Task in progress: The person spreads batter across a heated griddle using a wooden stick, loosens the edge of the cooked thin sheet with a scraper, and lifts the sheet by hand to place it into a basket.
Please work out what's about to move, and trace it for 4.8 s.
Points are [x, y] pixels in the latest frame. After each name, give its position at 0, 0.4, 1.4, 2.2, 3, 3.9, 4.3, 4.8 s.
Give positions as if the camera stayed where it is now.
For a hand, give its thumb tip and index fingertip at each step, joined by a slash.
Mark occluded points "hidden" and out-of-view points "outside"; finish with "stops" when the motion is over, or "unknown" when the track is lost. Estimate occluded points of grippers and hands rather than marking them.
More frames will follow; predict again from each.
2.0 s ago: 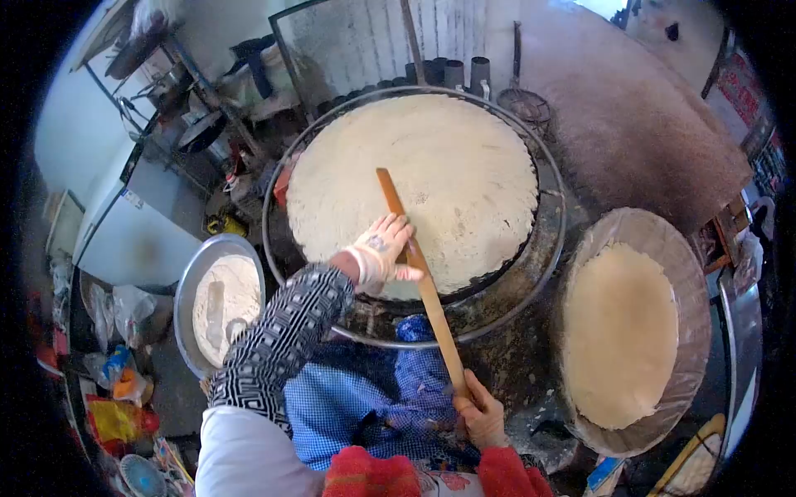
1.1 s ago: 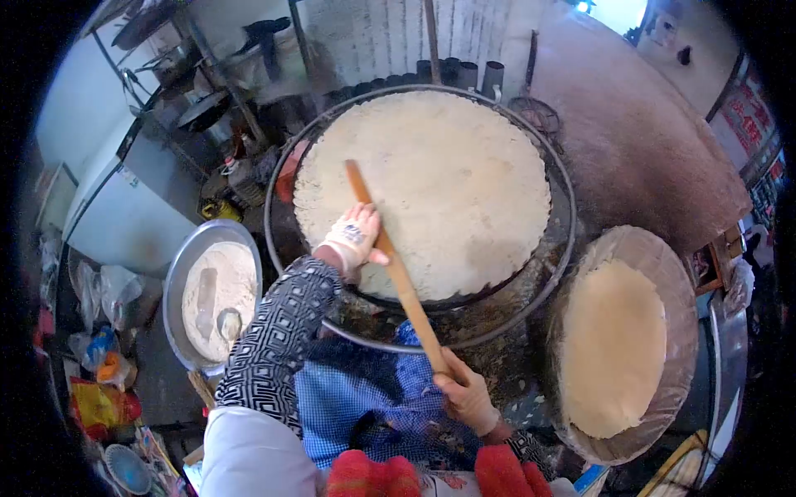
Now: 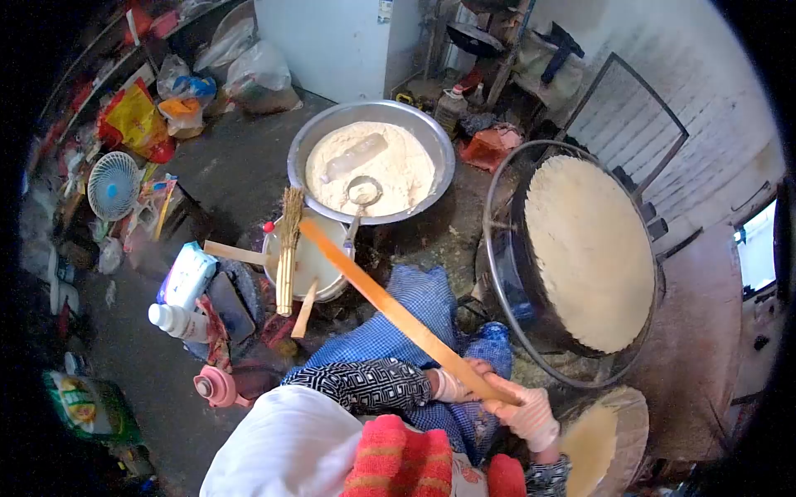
long flat wooden stick: [404, 321] [400, 311] [389, 312] stops
blue scraper: [549, 311] [485, 419] outside hidden hidden [535, 319] [547, 322] [537, 314]
left hand: [478, 395]/[491, 378] [469, 373]/[472, 366] [468, 380]/[474, 378] [501, 377]/[500, 363] [504, 371]/[505, 360] [473, 220]/[491, 202] [463, 229]/[461, 222] [502, 428]/[511, 420]
right hand: [487, 406]/[491, 385] [449, 366]/[434, 338] outside outside outside [558, 330]/[561, 330] [570, 337]/[569, 336] [563, 329]/[560, 329]

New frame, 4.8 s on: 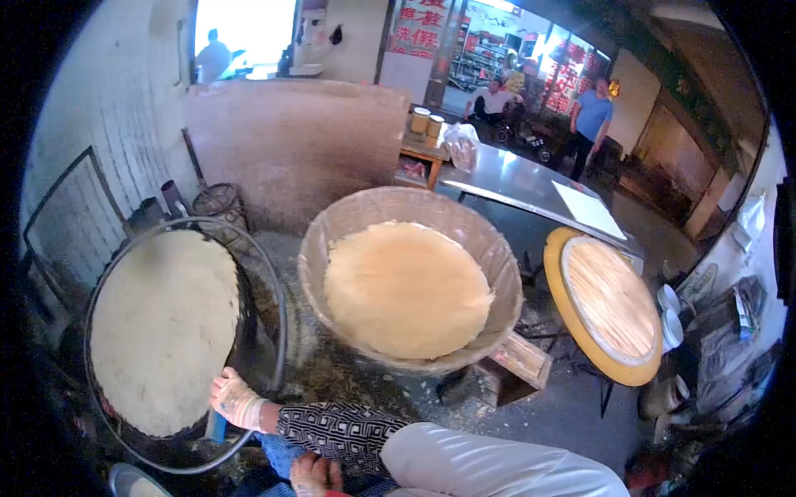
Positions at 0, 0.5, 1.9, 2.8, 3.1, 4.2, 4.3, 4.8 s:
blue scraper: [219, 420] [223, 418] [206, 413] [208, 412] [200, 413] [154, 419] [152, 418] [145, 412]
large thin pancake sheet: [165, 329] [165, 329] [151, 343] [143, 339] [140, 341] [133, 344] stops
round rotating griddle with metal ring: [174, 337] [174, 337] [172, 347] [166, 340] [166, 340] [166, 340] [162, 342] [142, 363]
left hand: [335, 466]/[325, 456] [351, 487]/[340, 484] [181, 477]/[179, 477] outside outside [163, 479]/[145, 467] [186, 478]/[173, 471] [283, 466]/[275, 460]
right hand: [220, 403]/[221, 405] [228, 400]/[230, 401] [206, 396]/[203, 397] [209, 392]/[210, 391] [204, 396]/[199, 394] [166, 412]/[158, 405] [166, 411]/[156, 403] [158, 404]/[154, 398]

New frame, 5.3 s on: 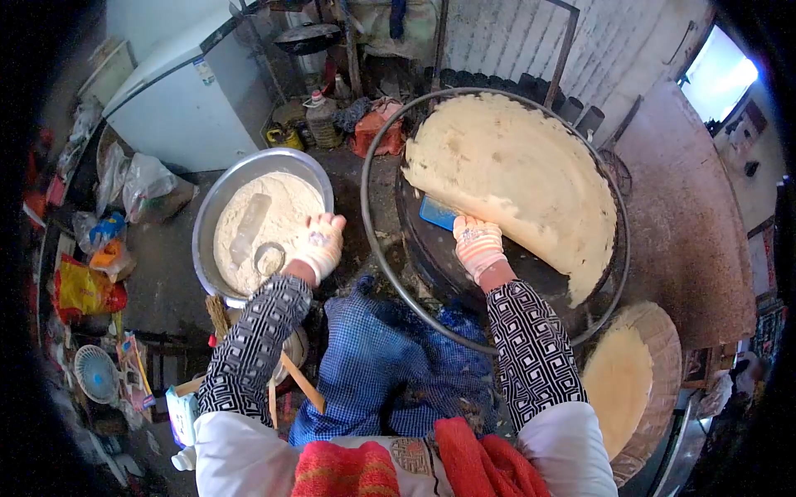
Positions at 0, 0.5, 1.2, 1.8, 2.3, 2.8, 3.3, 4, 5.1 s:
blue scraper: [440, 215] [447, 214] [457, 209] [466, 205] [487, 206] [521, 392] [523, 496] outside outside
large thin pancake sheet: [516, 184] [517, 185] [549, 216] [541, 241] [539, 244] [551, 243] [598, 245] [598, 245] [522, 232]
round rotating griddle with metal ring: [505, 209] [506, 212] [504, 227] stops
left hand: [337, 240]/[342, 224] [390, 301]/[383, 305] [424, 393]/[422, 375] [423, 393]/[419, 375] [418, 396]/[416, 379] [421, 403]/[419, 385] [473, 414]/[484, 406] [495, 293]/[499, 259] [480, 234]/[477, 202]
right hand: [461, 235]/[465, 220] [468, 231]/[470, 220] [476, 225]/[476, 218] [478, 221]/[479, 218] [496, 219]/[495, 218] [558, 281]/[562, 271] outside [542, 496]/outside [533, 372]/[509, 365]

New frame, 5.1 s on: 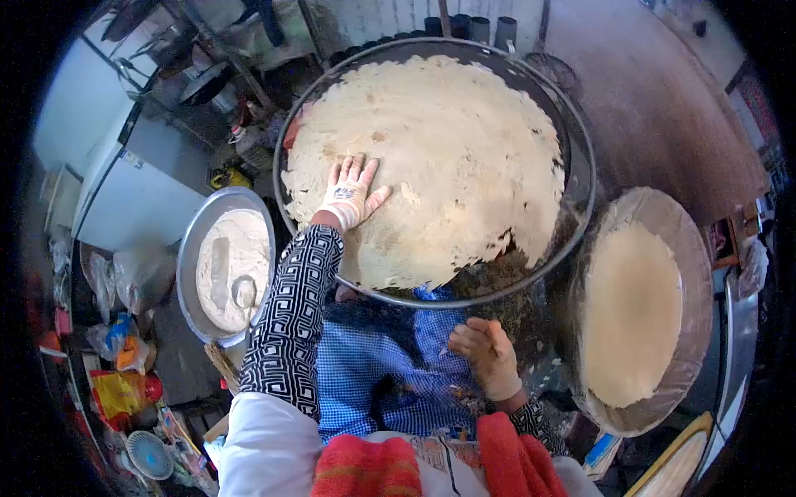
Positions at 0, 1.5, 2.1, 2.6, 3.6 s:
large thin pancake sheet: [423, 168] [672, 317] [638, 315] [629, 311] [629, 311]
left hand: [387, 190]/[374, 158] [444, 390]/[457, 378] [413, 382]/[421, 370] [423, 409]/[429, 392] [251, 444]/[249, 438]
right hand: [499, 323]/[471, 322] [717, 243]/[716, 243] [582, 324]/[581, 324] [559, 324]/[556, 326] [272, 437]/[265, 428]

